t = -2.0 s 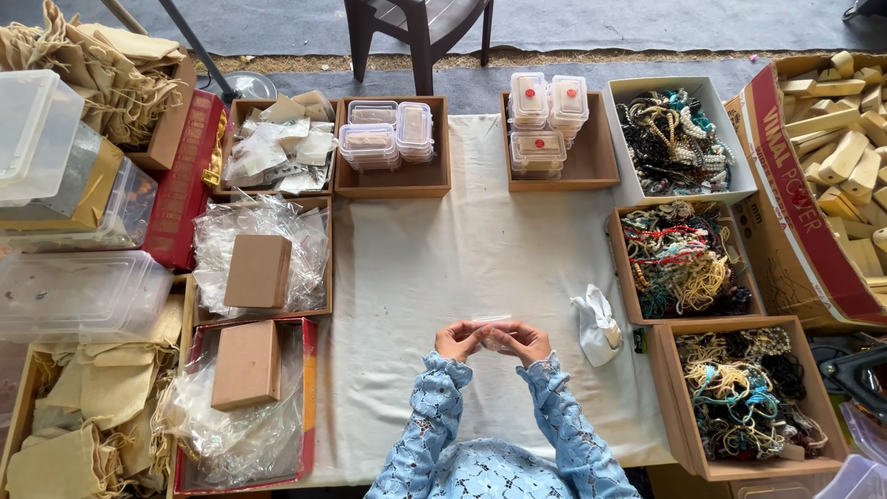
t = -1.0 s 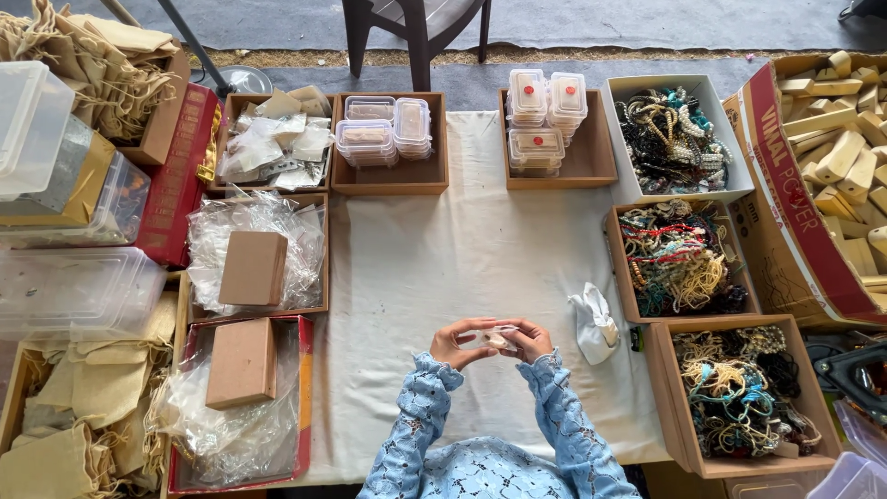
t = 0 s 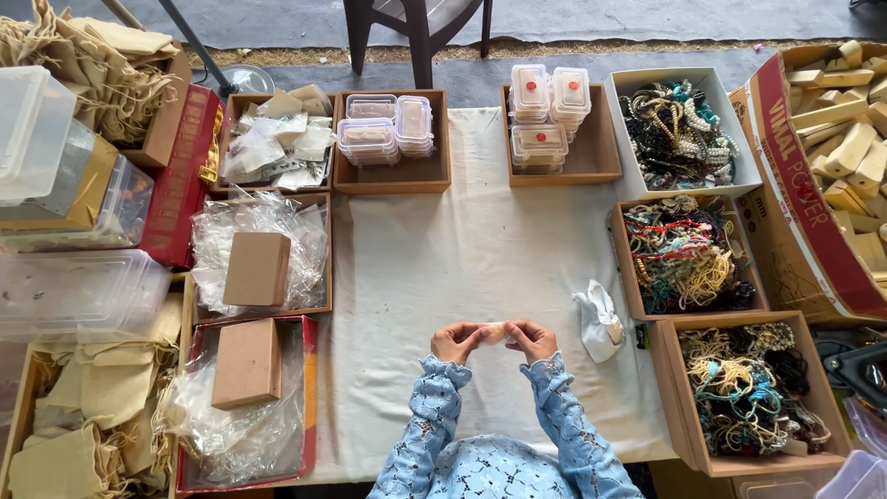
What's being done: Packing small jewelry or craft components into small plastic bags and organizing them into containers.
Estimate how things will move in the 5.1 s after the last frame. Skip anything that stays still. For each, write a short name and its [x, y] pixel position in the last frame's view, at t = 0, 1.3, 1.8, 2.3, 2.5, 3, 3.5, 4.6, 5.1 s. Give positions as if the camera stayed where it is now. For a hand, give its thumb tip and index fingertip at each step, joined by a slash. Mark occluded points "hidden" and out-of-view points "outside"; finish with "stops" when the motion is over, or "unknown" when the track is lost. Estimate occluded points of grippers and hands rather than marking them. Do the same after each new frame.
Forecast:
small clear bag with a tan bead: [495, 331] [494, 328] [494, 330] [486, 318] [489, 309] [490, 308] [490, 307] [461, 320] [461, 320]
left hand: [487, 329]/[485, 324] [482, 323]/[485, 320] [484, 325]/[477, 313] [476, 316]/[468, 308] [480, 307]/[471, 298] [480, 310]/[476, 299] [486, 319]/[481, 304] [202, 462]/[193, 456] outside
right hand: [510, 325]/[504, 324] [510, 322]/[509, 314] [509, 324]/[508, 318] [500, 314]/[503, 308] [504, 307]/[507, 301] [503, 307]/[505, 296] [499, 317]/[496, 301] [509, 345]/[526, 295] unknown

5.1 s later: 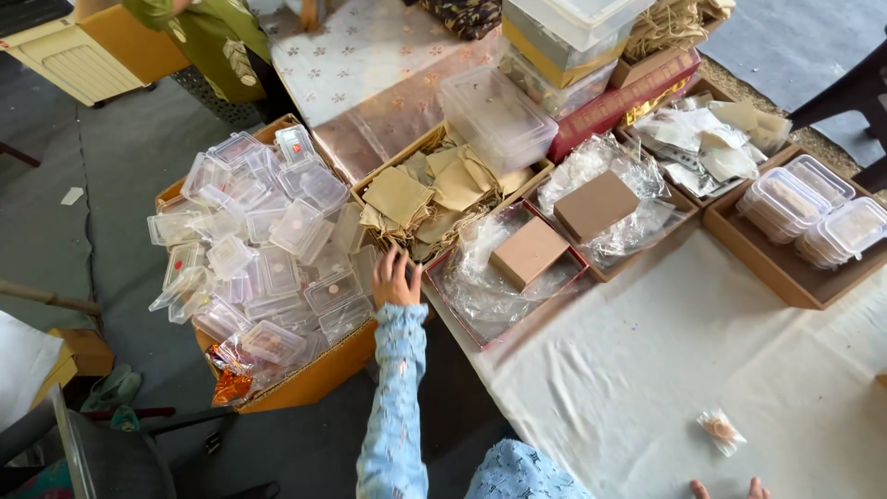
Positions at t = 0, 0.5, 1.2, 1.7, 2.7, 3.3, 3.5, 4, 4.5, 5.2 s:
beige cloth drawstring pouch: [396, 197] [396, 197] [393, 198] [566, 246] [694, 468] [695, 464] [698, 467] [674, 469] outside outside
empty clear zip bag: hidden hidden hidden hidden hidden hidden hidden hidden [681, 391] [553, 257]
left hand: [420, 265]/[406, 250] [430, 226]/[421, 220] [414, 215]/[410, 206] [573, 266]/[564, 255] [750, 487]/[768, 467] [744, 467]/[749, 457] [745, 480]/[751, 470] [692, 461]/[704, 467] [665, 390]/[659, 391] [548, 280]/[546, 264]

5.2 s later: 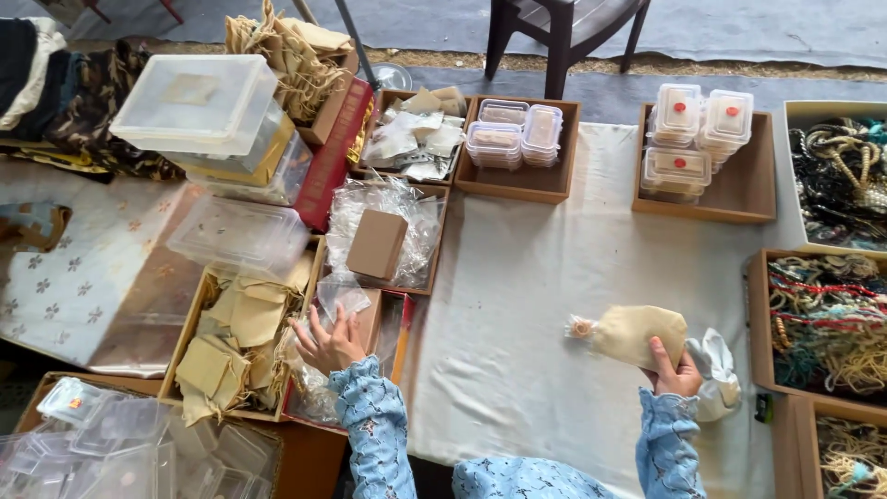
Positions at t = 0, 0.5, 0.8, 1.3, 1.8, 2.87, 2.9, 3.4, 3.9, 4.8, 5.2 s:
beige cloth drawstring pouch: [639, 335] [601, 336] [587, 326] [574, 336] [582, 353] [547, 329] [546, 329] [551, 337] [550, 336] [553, 334] [558, 331]
left hand: [354, 317]/[340, 307] [575, 363]/[584, 362] [554, 329]/[555, 329] [583, 366]/[574, 348] [589, 395]/[595, 317] [556, 351]/[547, 299] [554, 351]/[544, 298] [559, 360]/[548, 303] [556, 358]/[543, 301] [555, 358]/[547, 300] [569, 359]/[567, 301]
right hand: [654, 339]/[661, 332] [633, 345]/[623, 331] [619, 350]/[634, 335] [602, 357]/[603, 348] [595, 364]/[593, 363] [638, 337]/[637, 317] [636, 334]/[638, 315] [596, 338]/[588, 309] [586, 340]/[591, 328] [586, 339]/[600, 319] [587, 345]/[594, 340]

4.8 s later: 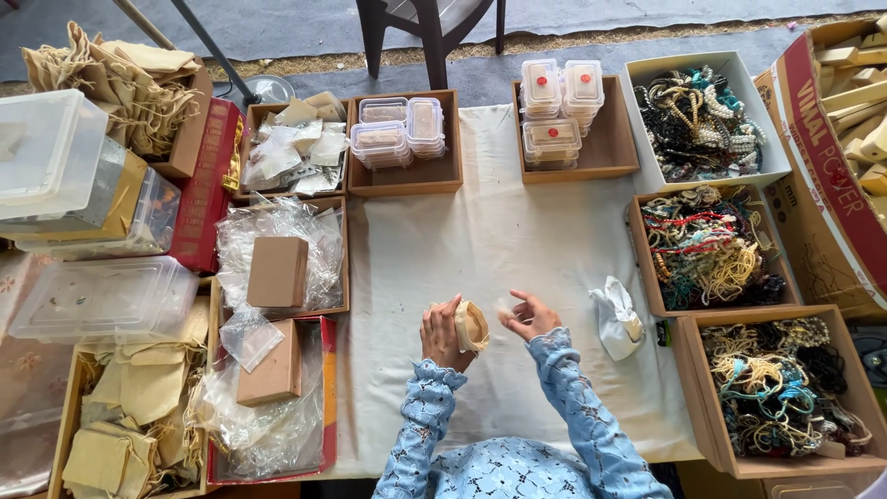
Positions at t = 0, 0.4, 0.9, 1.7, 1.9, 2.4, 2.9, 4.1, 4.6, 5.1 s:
beige cloth drawstring pouch: [470, 326] [474, 321] [473, 326] [483, 329] [487, 331] [486, 330] [489, 328] [484, 319] [483, 319] [490, 321]
left hand: [479, 348]/[456, 296] [491, 345]/[473, 292] [501, 351]/[488, 297] [474, 327]/[476, 323] [481, 328]/[483, 324] [480, 326]/[480, 322] [484, 326]/[483, 326] [488, 329]/[486, 322] [492, 328]/[486, 321] [477, 319]/[482, 315]
right hand: [502, 320]/[510, 298] [503, 327]/[509, 319] [498, 325]/[500, 320] [506, 324]/[507, 320] [511, 324]/[508, 319] [506, 325]/[512, 329] [513, 317]/[510, 319] [512, 312]/[520, 283] [508, 322]/[505, 316] [504, 326]/[515, 302]

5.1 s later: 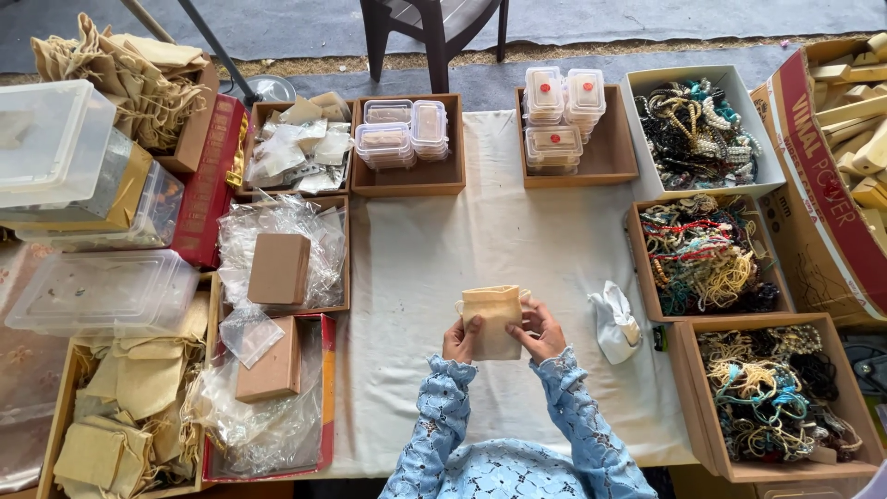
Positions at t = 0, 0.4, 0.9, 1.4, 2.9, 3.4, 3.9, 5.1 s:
beige cloth drawstring pouch: [492, 322] [493, 321] [501, 328] [495, 319] [511, 328] [500, 322] [501, 321] [494, 322]
left hand: [479, 320]/[484, 315] [475, 318]/[485, 316] [496, 327]/[498, 323] [461, 318]/[477, 315] [479, 319]/[491, 318] [492, 325]/[487, 318] [502, 327]/[495, 319] [489, 323]/[493, 321]
right hand: [506, 326]/[518, 303] [514, 323]/[539, 290] [509, 334]/[515, 333] [535, 329]/[520, 322] [520, 345]/[520, 332] [522, 338]/[524, 325] [516, 336]/[520, 328] [505, 348]/[501, 337]

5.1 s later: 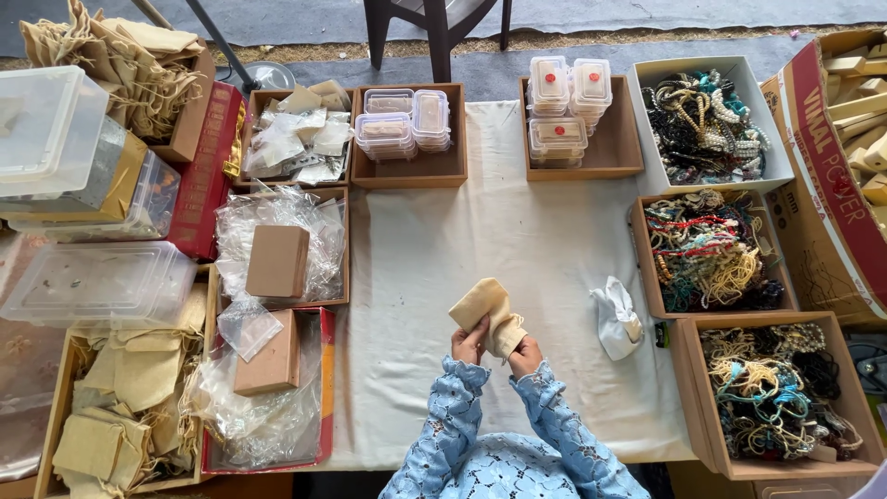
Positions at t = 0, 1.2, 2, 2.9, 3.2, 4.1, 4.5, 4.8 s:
beige cloth drawstring pouch: [488, 316] [496, 317] [499, 312] [497, 309] [503, 310] [515, 329] [509, 327] [501, 341]
left hand: [484, 318]/[487, 315] [477, 309]/[472, 309] [500, 322]/[496, 312] [498, 323]/[494, 319] [504, 327]/[500, 319] [511, 348]/[509, 319] [508, 339]/[502, 324] [504, 340]/[499, 327]
right hand: [499, 343]/[494, 331] [522, 330]/[512, 290] [523, 325]/[518, 313] [523, 320]/[519, 306] [522, 319]/[522, 306] [532, 317]/[523, 312] [524, 325]/[521, 312] [515, 330]/[511, 320]

